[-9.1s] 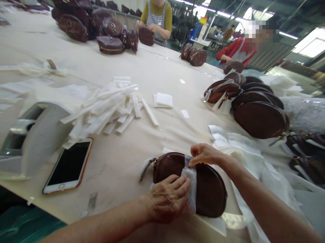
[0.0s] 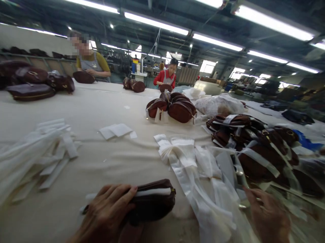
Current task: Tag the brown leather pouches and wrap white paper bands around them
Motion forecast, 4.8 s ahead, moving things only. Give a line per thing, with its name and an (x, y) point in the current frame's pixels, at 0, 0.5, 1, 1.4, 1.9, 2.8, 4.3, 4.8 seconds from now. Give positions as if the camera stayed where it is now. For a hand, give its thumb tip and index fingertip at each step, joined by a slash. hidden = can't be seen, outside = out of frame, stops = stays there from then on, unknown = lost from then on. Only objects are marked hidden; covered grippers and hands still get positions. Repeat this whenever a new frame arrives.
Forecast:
brown leather pouch: (140, 204) (126, 206) (123, 208) (128, 209) (124, 215) (125, 202) (142, 212) (148, 202)
wide white paper band: outside outside outside outside (152, 209) (146, 180) (144, 210) (147, 194)
narrow white paper strip: (137, 193) (123, 199) (127, 197) (133, 199) (129, 199) (120, 192) hidden hidden
left hand: (127, 198)/(136, 190) (132, 204)/(133, 192) (129, 211)/(131, 195) (133, 209)/(134, 194) (135, 205)/(133, 183) (133, 212)/(140, 193) (138, 181)/(139, 180) (142, 173)/(139, 178)

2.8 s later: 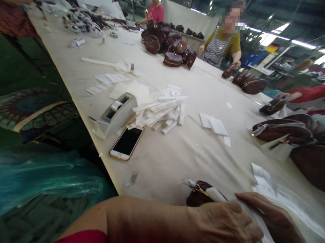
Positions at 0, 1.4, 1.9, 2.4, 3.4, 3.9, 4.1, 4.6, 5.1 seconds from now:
brown leather pouch: (223, 215) outside (231, 234) (230, 232) (226, 228) (234, 231) (235, 232) (242, 239) (247, 242)
wide white paper band: (256, 223) (226, 238) (220, 214) (224, 219) (212, 211) (218, 221) (227, 229) stops
narrow white paper strip: (219, 197) hidden hidden hidden hidden (262, 213) stops
left hand: outside (255, 218)/(256, 218) (239, 200)/(231, 198) (239, 202)/(229, 198) (233, 198)/(226, 193) (229, 224)/(238, 232) (236, 241)/outside outside outside

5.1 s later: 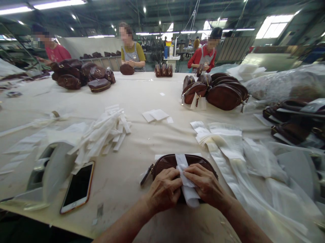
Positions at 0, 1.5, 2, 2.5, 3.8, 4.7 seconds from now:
wide white paper band: (187, 180) (184, 174) (187, 173) (187, 175) stops
left hand: (180, 185)/(185, 184) (182, 197)/(186, 189) unknown
right hand: (192, 178)/(181, 176) (195, 193)/(185, 184) (191, 196)/(185, 183) (192, 191)/(187, 186) (191, 193)/(186, 185) (194, 196)/(185, 185)

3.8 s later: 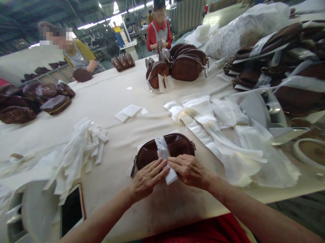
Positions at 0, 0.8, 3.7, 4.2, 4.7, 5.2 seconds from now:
long white paper strip: hidden hidden (220, 189) (179, 176) (170, 173) (167, 175)
left hand: (155, 174)/(169, 169) (160, 178)/(169, 170) (169, 178)/(175, 173) (166, 176)/(173, 172) (168, 179)/(172, 172) (168, 180)/(172, 174)
right hand: (174, 169)/(167, 165) (176, 170)/(167, 165) (206, 191)/(203, 192) (167, 184)/(169, 184) (175, 176)/(174, 177) (179, 179)/(169, 172)

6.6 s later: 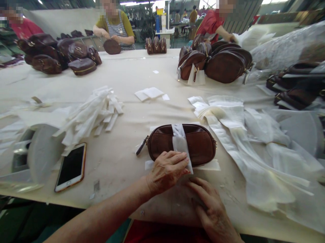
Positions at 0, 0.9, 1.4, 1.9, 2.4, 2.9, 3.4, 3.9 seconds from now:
wide white paper band: (181, 147) (183, 163) (182, 156) (182, 158) (183, 157) (179, 144) (178, 138) (179, 138)
left hand: (190, 170)/(189, 161) (186, 169)/(189, 163) (187, 169)/(189, 163) (187, 169)/(189, 164) (184, 168)/(188, 163) (181, 172)/(181, 171) (182, 165)/(185, 153) (181, 164)/(185, 155)
right hand: (201, 203)/(187, 185) (204, 204)/(189, 200) (199, 197)/(189, 192) (194, 193)/(190, 198) unknown

